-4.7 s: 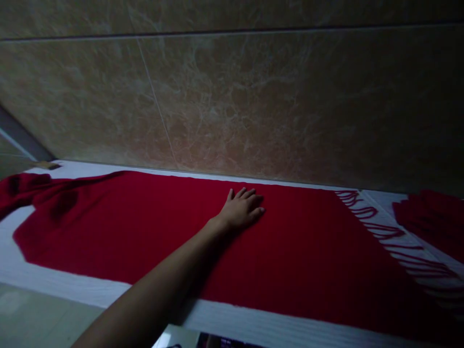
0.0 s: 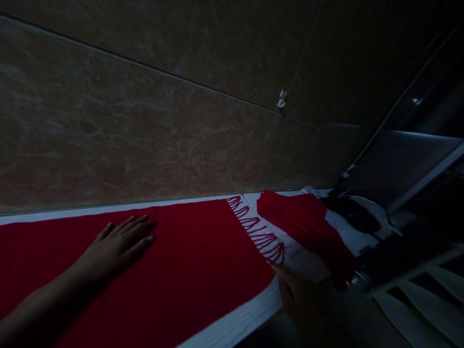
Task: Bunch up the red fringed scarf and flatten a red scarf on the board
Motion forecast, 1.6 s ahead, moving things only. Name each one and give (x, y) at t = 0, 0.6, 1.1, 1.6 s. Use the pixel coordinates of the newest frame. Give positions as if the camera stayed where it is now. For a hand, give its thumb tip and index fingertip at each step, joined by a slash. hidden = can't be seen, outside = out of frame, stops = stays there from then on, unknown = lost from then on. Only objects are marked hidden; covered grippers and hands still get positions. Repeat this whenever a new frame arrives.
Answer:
red fringed scarf: (94, 280) (100, 277) (55, 303) (55, 303)
right hand: (280, 279)/(266, 266) (297, 279)/(284, 266) unknown

